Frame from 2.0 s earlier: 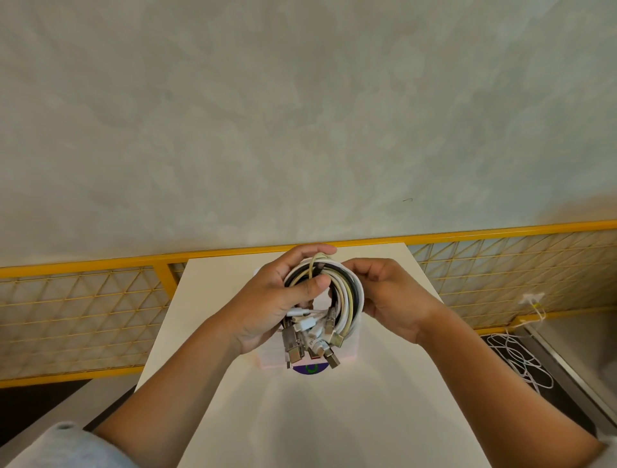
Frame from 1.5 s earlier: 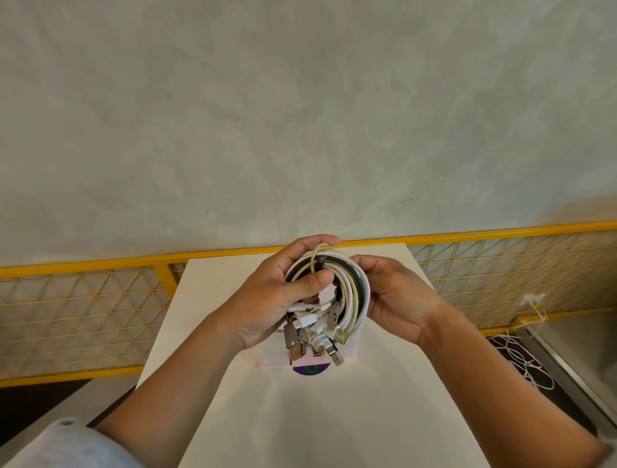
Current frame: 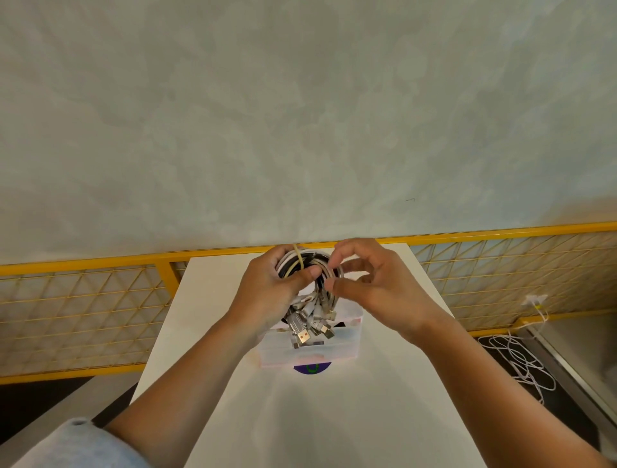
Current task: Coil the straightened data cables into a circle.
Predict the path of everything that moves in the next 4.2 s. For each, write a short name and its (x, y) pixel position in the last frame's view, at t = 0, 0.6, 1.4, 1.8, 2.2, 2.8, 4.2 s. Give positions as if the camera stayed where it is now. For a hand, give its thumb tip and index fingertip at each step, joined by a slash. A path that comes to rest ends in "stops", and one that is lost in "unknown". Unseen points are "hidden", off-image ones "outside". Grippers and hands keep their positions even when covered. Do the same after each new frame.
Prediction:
coiled bundle of data cables: (308, 292) (306, 292) (303, 295) (307, 295) (307, 294) (319, 296) (322, 302)
left hand: (319, 264)/(315, 250) (315, 269)/(309, 255) (293, 233)/(304, 258) (305, 238)/(300, 253) (306, 238)/(303, 248) (314, 232)/(322, 249) (324, 240)/(328, 256)
right hand: (321, 283)/(327, 265) (310, 295)/(304, 294) (309, 293)/(294, 286) (314, 293)/(313, 299) (310, 291)/(310, 293) (339, 286)/(341, 269) (323, 308)/(309, 250)

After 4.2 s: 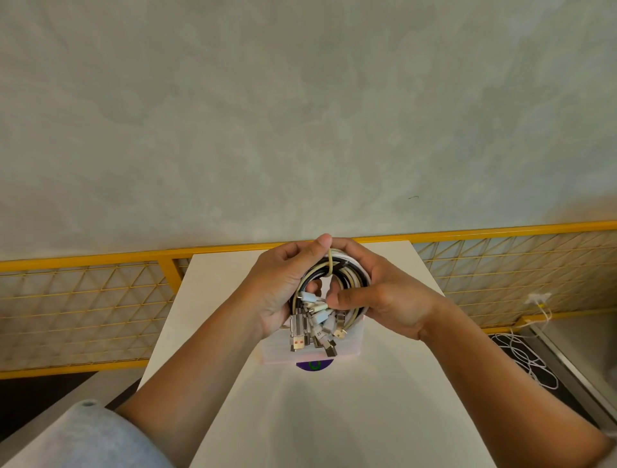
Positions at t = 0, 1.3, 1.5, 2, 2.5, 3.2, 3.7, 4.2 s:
coiled bundle of data cables: (326, 299) (326, 316) (327, 318) (324, 308) (327, 319) (325, 300) (313, 279) (315, 271)
left hand: (329, 237)/(332, 254) (335, 248)/(327, 268) (335, 253)/(328, 273) (329, 233)/(321, 258) (333, 245)/(328, 281) (339, 248)/(334, 260) (327, 233)/(315, 242) (323, 227)/(311, 233)
right hand: (327, 305)/(312, 247) (317, 282)/(317, 282) (314, 290)/(315, 277) (322, 267)/(346, 285) (322, 292)/(326, 248) (330, 286)/(338, 251) (315, 272)/(330, 280) (344, 266)/(343, 272)

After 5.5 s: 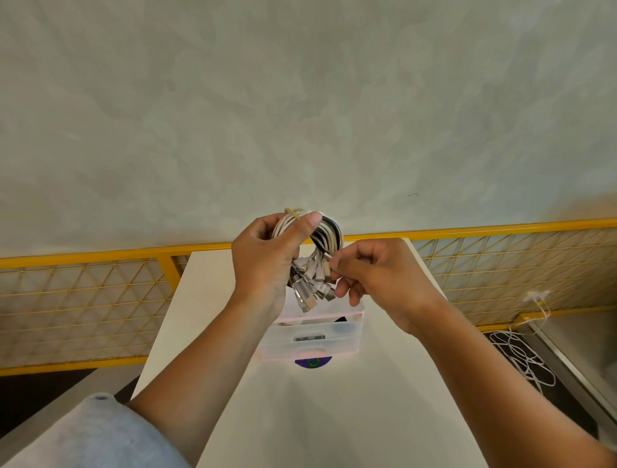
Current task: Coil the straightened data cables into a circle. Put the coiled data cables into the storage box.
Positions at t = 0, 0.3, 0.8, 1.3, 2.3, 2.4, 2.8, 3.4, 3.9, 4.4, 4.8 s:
coiled bundle of data cables: (310, 257) (313, 256) (317, 275) (324, 297) (303, 420) (302, 437) outside stops
left hand: (317, 214)/(301, 220) (315, 211)/(302, 220) (326, 229)/(306, 232) (325, 251)/(322, 264) (276, 400)/(279, 403) (273, 419)/(274, 422) (270, 463)/(269, 461) (265, 456)/(263, 455) (262, 327)/(242, 328) (268, 314)/(264, 318) (269, 316)/(264, 320)
right hand: (335, 263)/(332, 271) (333, 264)/(343, 271) (330, 249)/(349, 227) (330, 284)/(324, 261) (312, 408)/(303, 389) (309, 423)/(300, 404) outside/(294, 448) (304, 451)/(309, 433) (317, 360)/(313, 348) (313, 359)/(305, 339) (314, 359)/(310, 353)

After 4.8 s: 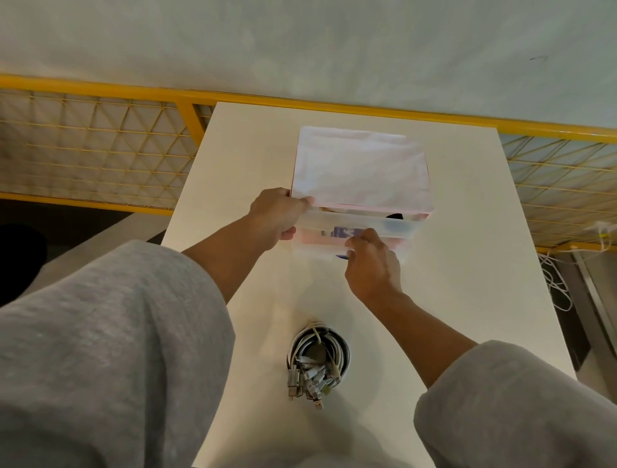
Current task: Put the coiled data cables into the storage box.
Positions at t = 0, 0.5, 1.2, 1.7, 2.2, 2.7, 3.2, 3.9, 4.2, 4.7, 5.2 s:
coiled bundle of data cables: (318, 361) (318, 361) (318, 361) (318, 361) (318, 361) (313, 360) (311, 363) (332, 320) (343, 274) (342, 255) (346, 255)
translucent plastic drawer: (345, 243) (346, 257) (346, 272) stops
left hand: (311, 196)/(304, 200) (311, 196)/(305, 201) (311, 195)/(304, 200) (307, 193)/(284, 197) (292, 278)/(277, 280) (289, 283)/(284, 299) (289, 282)/(282, 300) (290, 284)/(280, 302) (291, 284)/(280, 298) stops
right hand: (355, 253)/(350, 246) (354, 275)/(348, 277) (349, 300)/(340, 295) (347, 303)/(340, 291) (326, 339)/(331, 315) (317, 343)/(327, 320) (314, 351)/(311, 329) (338, 316)/(329, 298) (349, 274)/(350, 263) (350, 252)/(354, 249) (359, 250)/(362, 252)

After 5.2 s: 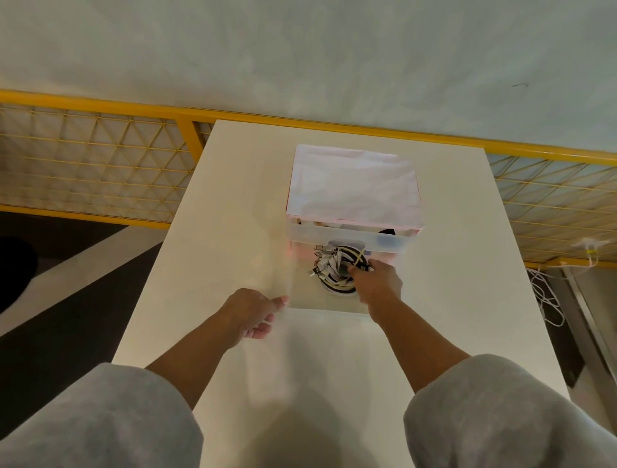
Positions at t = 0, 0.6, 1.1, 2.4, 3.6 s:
translucent plastic drawer: (337, 287) (337, 287) (337, 285) (344, 258) (345, 256)
left hand: (289, 299)/(276, 308) (294, 270)/(267, 264) (302, 206)/(298, 205) (308, 208)/(303, 208) (306, 205)/(286, 207)
right hand: (353, 264)/(356, 267) (366, 294)/(365, 284) (361, 310)/(352, 309) (371, 268)/(409, 245) (373, 257)/(406, 241)

